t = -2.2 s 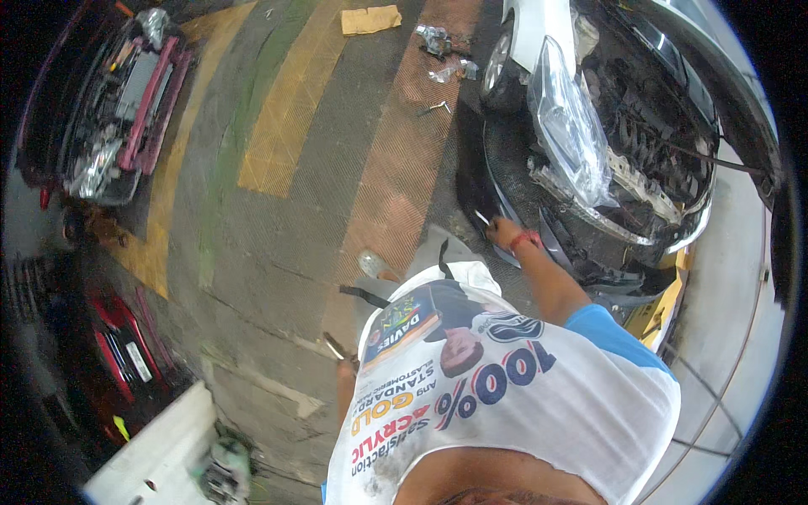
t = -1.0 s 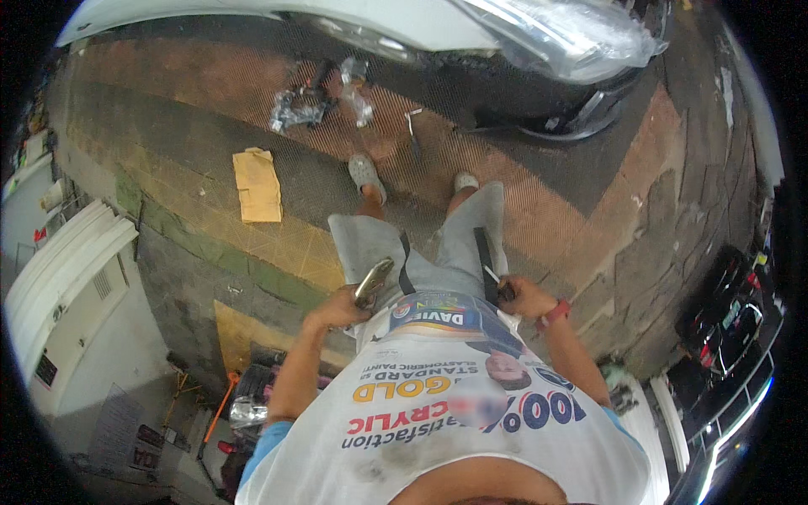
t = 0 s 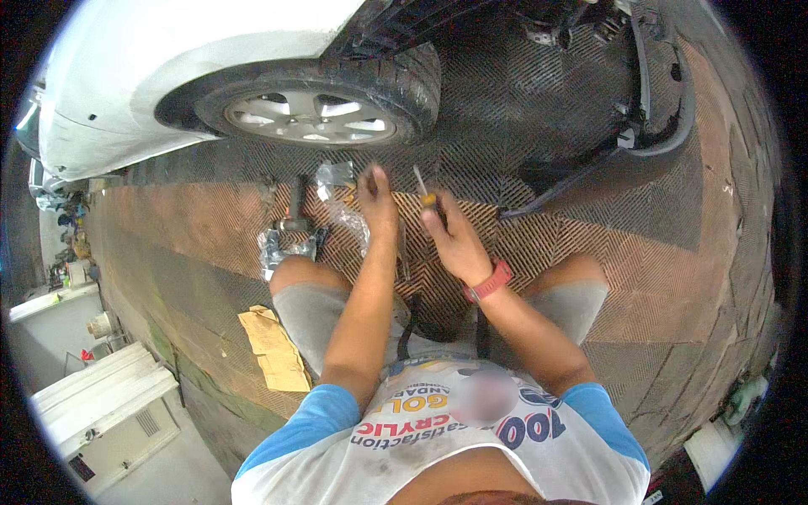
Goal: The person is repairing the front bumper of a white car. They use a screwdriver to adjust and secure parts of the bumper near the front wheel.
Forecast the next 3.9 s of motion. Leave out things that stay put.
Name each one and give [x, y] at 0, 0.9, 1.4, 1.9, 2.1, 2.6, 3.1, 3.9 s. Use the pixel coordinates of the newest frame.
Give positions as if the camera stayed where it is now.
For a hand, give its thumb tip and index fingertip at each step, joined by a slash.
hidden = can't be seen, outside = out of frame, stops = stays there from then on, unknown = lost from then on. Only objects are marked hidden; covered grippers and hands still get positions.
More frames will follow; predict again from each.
yellow and black screwdriver: [428, 199] [455, 65] [452, 66] [465, 64] [460, 69] [465, 68] [445, 56] [442, 60]
black plastic bumper bracket: [401, 23] [415, 17] [400, 20] [411, 18] [418, 21] [408, 27] outside [407, 24]
left hand: [383, 174]/[369, 171] [375, 43]/[364, 47] [383, 44]/[372, 56] [381, 44]/[372, 55] [388, 46]/[376, 55] [383, 43]/[371, 45] [374, 30]/[367, 47] [379, 50]/[367, 48]
right hand: [426, 214]/[428, 194] [431, 72]/[460, 53] [430, 72]/[455, 62] [441, 69]/[463, 53] [437, 72]/[464, 60] [448, 69]/[461, 50] [431, 66]/[452, 46] [441, 69]/[452, 55]

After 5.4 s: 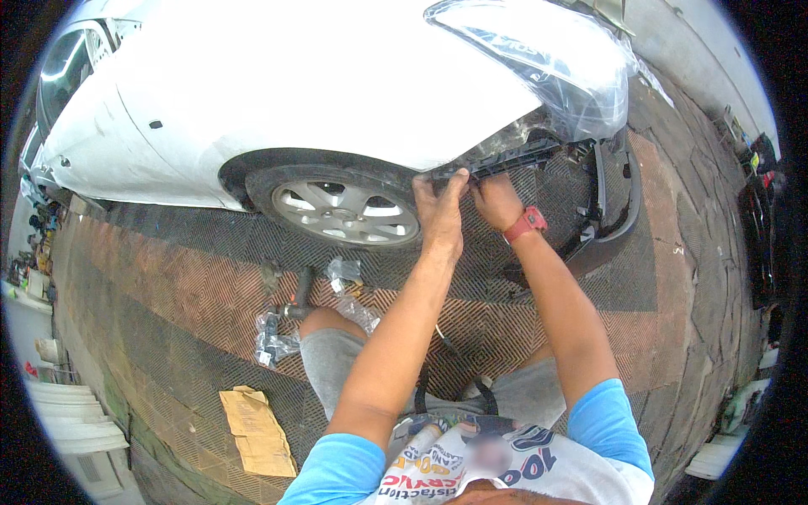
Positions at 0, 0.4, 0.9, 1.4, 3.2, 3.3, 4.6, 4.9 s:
yellow and black screwdriver: [476, 184] [474, 188] [488, 196] [482, 182] [483, 189] [479, 194] hidden hidden
right hand: [469, 188]/[469, 175] [469, 197]/[479, 184] [481, 203]/[495, 199] [478, 192]/[492, 192] [472, 190]/[473, 180] [469, 194]/[471, 184] [454, 190]/[459, 194] [449, 187]/[455, 194]

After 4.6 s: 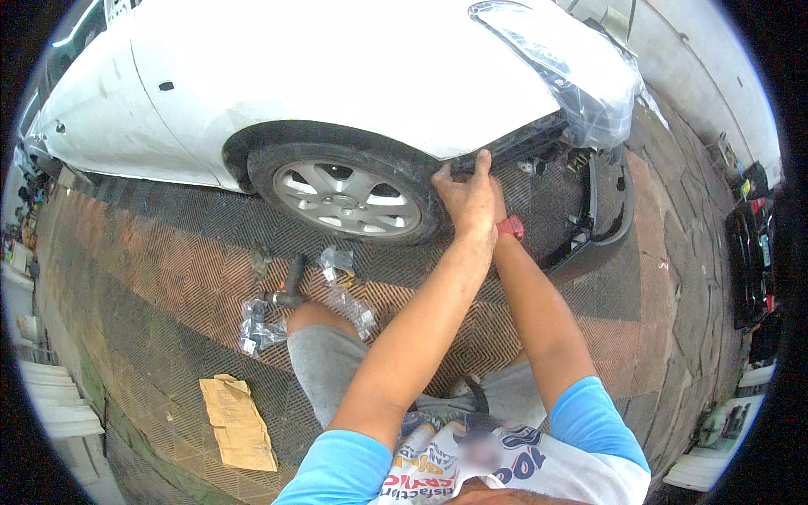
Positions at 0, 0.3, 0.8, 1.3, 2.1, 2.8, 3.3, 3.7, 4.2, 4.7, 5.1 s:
yellow and black screwdriver: hidden hidden hidden hidden hidden hidden [485, 213] [539, 162] [533, 187] [535, 166] [522, 201]
black plastic bumper bracket: [515, 144] [515, 145] [511, 148] [507, 146] [534, 134] [534, 135] [503, 145] [500, 149] [509, 169] [508, 161] [508, 196]
left hand: [486, 155]/[446, 164] [484, 158]/[447, 165] [481, 157]/[451, 161] [483, 160]/[447, 168] [505, 162]/[522, 125] [510, 162]/[533, 128] [462, 179]/[439, 165] [455, 157]/[450, 156] [462, 161]/[465, 162] [465, 169]/[465, 167] [448, 187]/[452, 183]
right hand: [460, 185]/[463, 190] [454, 182]/[458, 190] [452, 171]/[456, 181] [449, 187]/[453, 198] [441, 177]/[445, 181] [441, 183]/[445, 188] [471, 201]/[467, 210] [508, 136]/[523, 149] [506, 162]/[533, 174] [499, 151]/[520, 159] [494, 183]/[522, 190]

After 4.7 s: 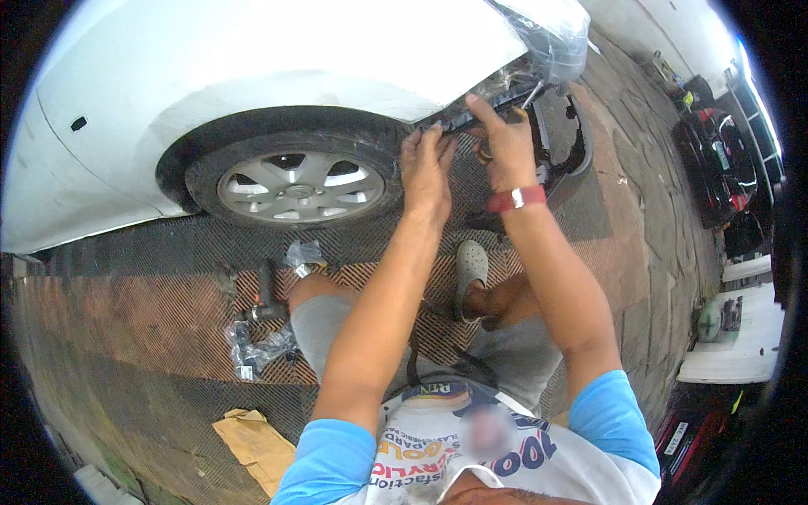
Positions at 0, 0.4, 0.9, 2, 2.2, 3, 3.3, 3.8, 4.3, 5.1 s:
yellow and black screwdriver: [518, 112] [519, 150] [526, 178] [439, 299] [439, 318] stops
metal locking pliers: hidden [406, 301] [406, 301] [406, 301] [398, 288] [483, 222] [467, 222] [453, 153] [447, 124] [446, 131]
black plastic bumper bracket: [475, 111] [482, 148] [452, 183] [444, 270] stops
left hand: [432, 127]/[427, 125] [419, 150]/[419, 145] [437, 224]/[416, 184] [331, 337]/[314, 326] [346, 348]/[332, 341] [345, 299]/[337, 297] [419, 221]/[405, 209] [454, 133]/[447, 129] [455, 103]/[441, 107] [419, 131]/[377, 121]
right hand: [469, 103]/[486, 106] [471, 137]/[494, 138] [470, 181]/[470, 178] [404, 318]/[412, 302] [377, 312]/[382, 310] [402, 252]/[413, 245] [410, 239]/[422, 223] [441, 174]/[453, 140] [443, 125]/[443, 91] [443, 127]/[442, 96]

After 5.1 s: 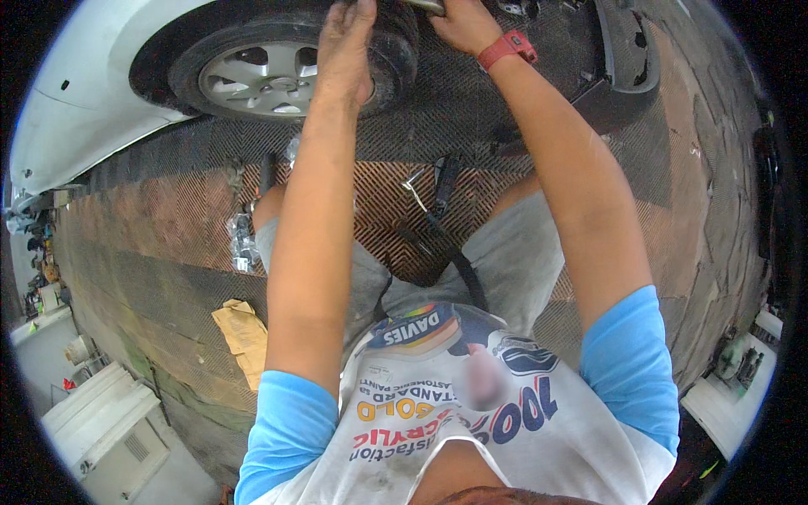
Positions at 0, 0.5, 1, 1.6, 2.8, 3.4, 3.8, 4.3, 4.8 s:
metal locking pliers: [427, 5] [435, 11] [430, 12] [427, 9] [431, 4] [413, 6] [407, 4] outside [418, 0]
left hand: [364, 1]/[344, 2] outside outside outside outside outside outside outside outside
right hand: [438, 7]/outside [442, 8]/outside [436, 11]/outside [457, 16]/outside [420, 10]/[427, 5] [405, 26]/[413, 15] [413, 27]/[424, 11] [427, 15]/outside [442, 13]/outside

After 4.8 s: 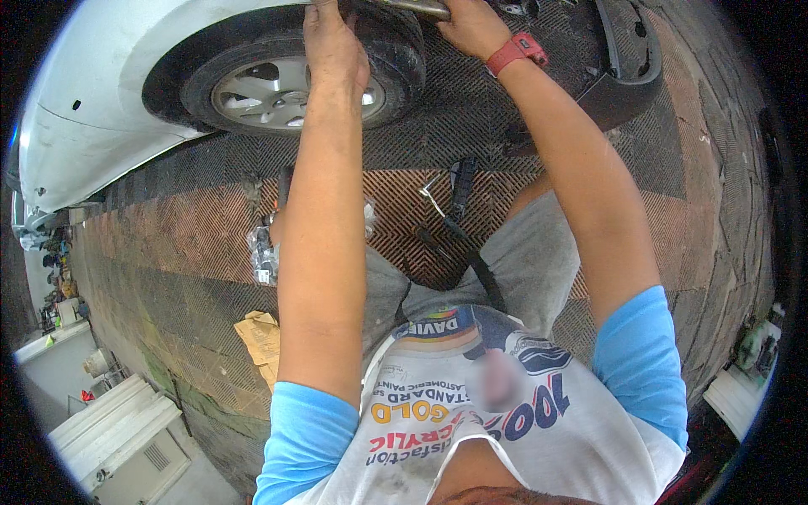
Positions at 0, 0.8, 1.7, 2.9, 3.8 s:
metal locking pliers: [420, 8] [362, 13] [357, 10] [360, 12] [360, 18]
right hand: [445, 19]/outside [394, 33]/[400, 13] [381, 23]/outside [375, 30]/[380, 8] [373, 40]/[383, 22]

